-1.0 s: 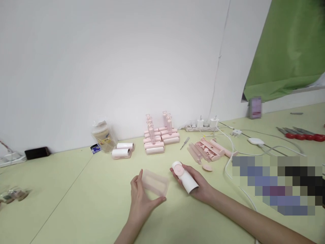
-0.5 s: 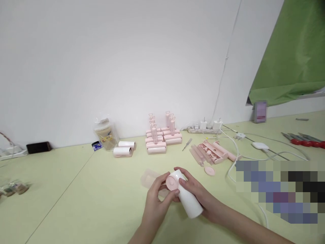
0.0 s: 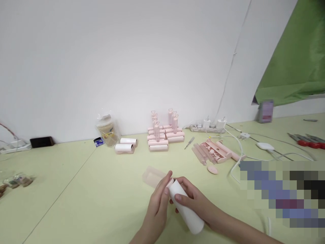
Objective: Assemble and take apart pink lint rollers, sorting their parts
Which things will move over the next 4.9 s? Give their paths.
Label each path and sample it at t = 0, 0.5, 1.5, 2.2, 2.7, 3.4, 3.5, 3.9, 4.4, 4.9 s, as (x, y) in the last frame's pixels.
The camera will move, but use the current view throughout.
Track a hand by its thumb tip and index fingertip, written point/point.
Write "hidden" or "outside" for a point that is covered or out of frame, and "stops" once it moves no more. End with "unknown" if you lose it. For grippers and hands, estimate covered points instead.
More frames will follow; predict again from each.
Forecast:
white lint roll: (186, 207) (191, 212) (169, 192) (175, 192) (175, 184) (156, 169) (155, 169) (158, 170) (162, 164) (164, 165)
round pink end cap: (212, 169) (212, 169) (181, 213) (188, 204) (177, 210) (155, 185) (155, 185) (158, 184) (169, 177) (172, 186)
pink lint roller housing: (229, 150) (229, 150) (229, 150) (229, 150) (229, 150) (230, 152) (229, 152) (211, 137) (173, 159) (174, 164)
left hand: (167, 188)/(172, 175) (175, 195)/(180, 182) (156, 175)/(161, 177) (166, 179)/(168, 184) (168, 163)/(182, 170) (154, 153)/(159, 155) (154, 153)/(160, 154) (155, 153)/(159, 156) (155, 149)/(155, 149) (169, 152)/(156, 146)
right hand: (175, 196)/(172, 187) (178, 200)/(176, 189) (187, 206)/(180, 204) (189, 193)/(185, 190) (174, 210)/(169, 199) (213, 140)/(214, 137) (215, 142)/(215, 140) (211, 128)/(206, 130) (170, 147)/(161, 146) (172, 152)/(166, 146)

